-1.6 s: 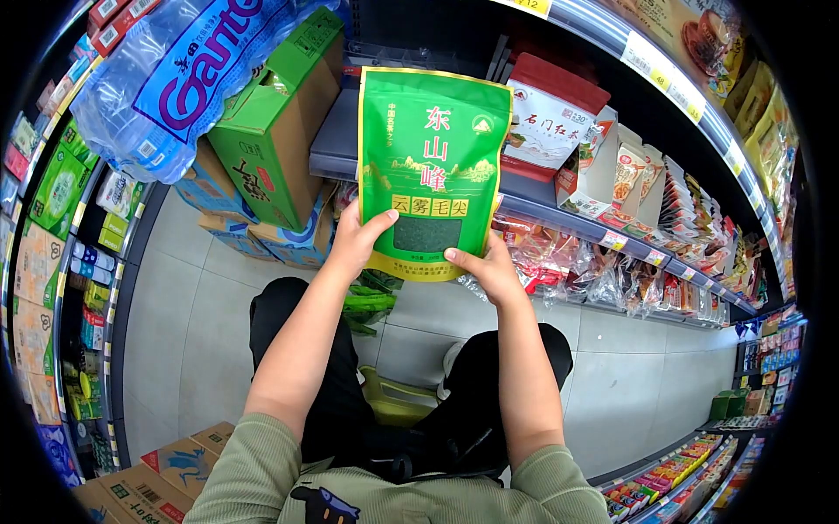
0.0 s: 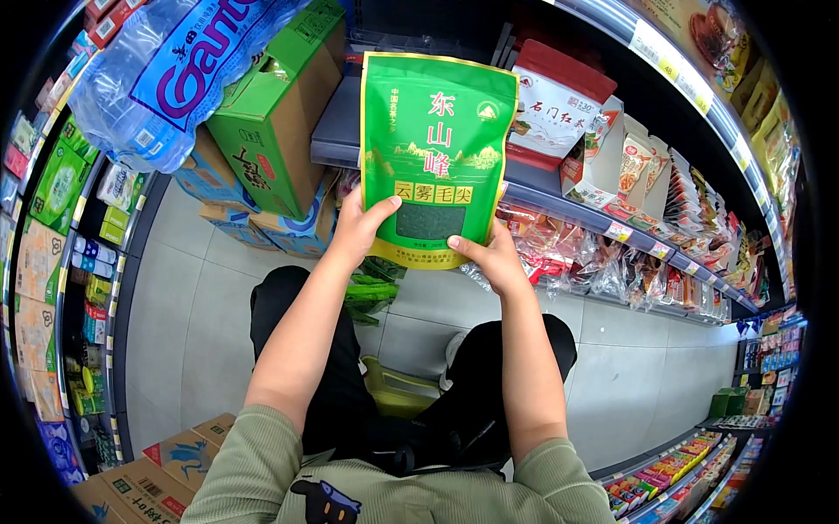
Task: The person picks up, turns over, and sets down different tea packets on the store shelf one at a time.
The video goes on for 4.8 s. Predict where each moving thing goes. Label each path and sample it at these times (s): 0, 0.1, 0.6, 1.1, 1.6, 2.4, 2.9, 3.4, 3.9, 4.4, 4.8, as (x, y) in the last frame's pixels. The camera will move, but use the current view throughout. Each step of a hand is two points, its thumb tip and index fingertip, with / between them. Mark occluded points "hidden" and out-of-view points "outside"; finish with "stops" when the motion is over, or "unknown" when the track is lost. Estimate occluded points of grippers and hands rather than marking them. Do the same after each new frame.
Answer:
green tea pouch with gold border: (435, 162) (435, 162) (435, 163) (436, 161) (433, 161) (449, 143) (422, 140) (382, 155) (420, 162) (429, 158) (450, 153)
left hand: (396, 194)/(398, 179) (397, 194)/(399, 180) (365, 176)/(385, 169) (366, 175)/(387, 168) (363, 175)/(384, 169) (399, 192)/(381, 162) (419, 208)/(398, 165) (360, 177)/(408, 165) (384, 186)/(415, 173) (370, 171)/(407, 166) (363, 173)/(403, 171)
right hand: (451, 235)/(460, 209) (451, 236)/(460, 209) (493, 207)/(474, 198) (500, 203)/(477, 199) (490, 204)/(473, 195) (502, 203)/(491, 203) (445, 228)/(455, 221) (458, 233)/(459, 223) (489, 202)/(471, 196) (496, 201)/(477, 196) (509, 198)/(491, 195)

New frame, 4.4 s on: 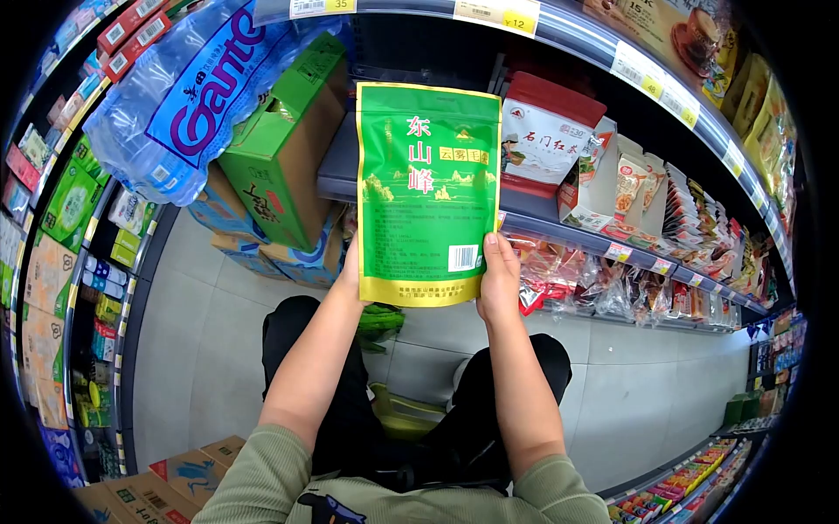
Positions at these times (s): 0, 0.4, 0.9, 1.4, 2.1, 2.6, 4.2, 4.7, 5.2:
green tea pouch with gold border: (426, 194) (446, 188) stops
right hand: (492, 232)/(474, 228) (504, 229)/(487, 226) (499, 230)/(488, 216) stops

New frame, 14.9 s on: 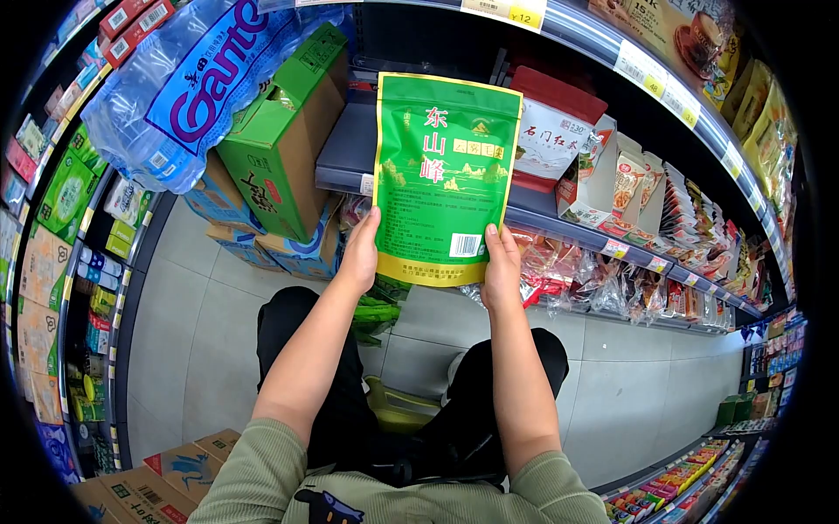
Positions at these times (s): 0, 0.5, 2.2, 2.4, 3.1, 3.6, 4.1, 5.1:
green tea pouch with gold border: (444, 179) (444, 179) (443, 179) (444, 180) (439, 178) (421, 179) (410, 197) (417, 194)

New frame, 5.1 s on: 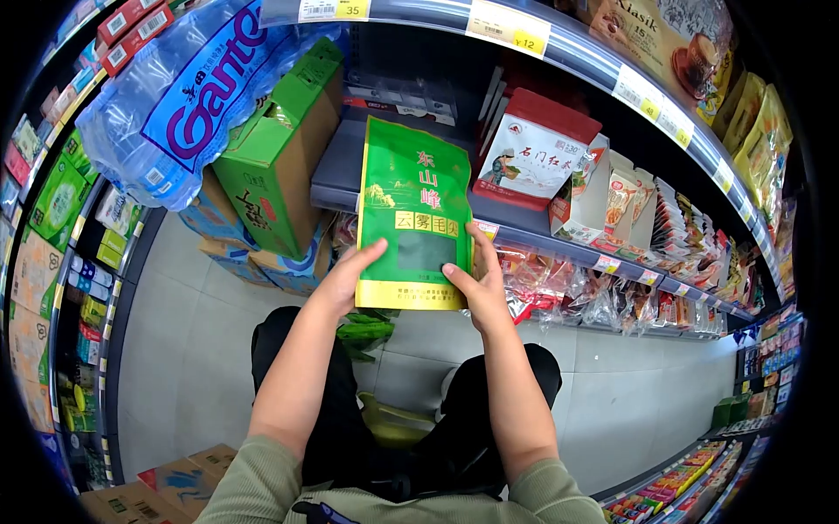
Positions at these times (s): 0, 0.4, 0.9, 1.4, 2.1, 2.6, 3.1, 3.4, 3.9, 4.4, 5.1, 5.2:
green tea pouch with gold border: (414, 216) (413, 150) (418, 97) (422, 78) (422, 71) (419, 93) stops
lime and dark green tea packet: (361, 355) (361, 355) (361, 355) (361, 355) (361, 355) (361, 355) (361, 355) (355, 357) (358, 364) (400, 327) (423, 290) (420, 282)
left hand: (375, 234)/(394, 228) (378, 188)/(378, 176) (379, 136)/(370, 117) (391, 102)/(384, 88) (396, 96)/(383, 77) (394, 163)/(392, 145) (330, 222)/(340, 218) (321, 215)/(329, 210) (340, 214)/(348, 211) (351, 220)/(371, 231) (408, 259)/(412, 254) (408, 255)/(413, 251)
right hand: (444, 265)/(470, 223) (442, 205)/(461, 157) (435, 152)/(462, 101) (438, 113)/(459, 72) (437, 107)/(459, 72) (404, 178)/(402, 178) (366, 347)/(373, 342) (366, 368)/(372, 363) (377, 367)/(379, 364) (428, 330)/(436, 331) (476, 252)/(476, 256) (475, 250)/(473, 253)

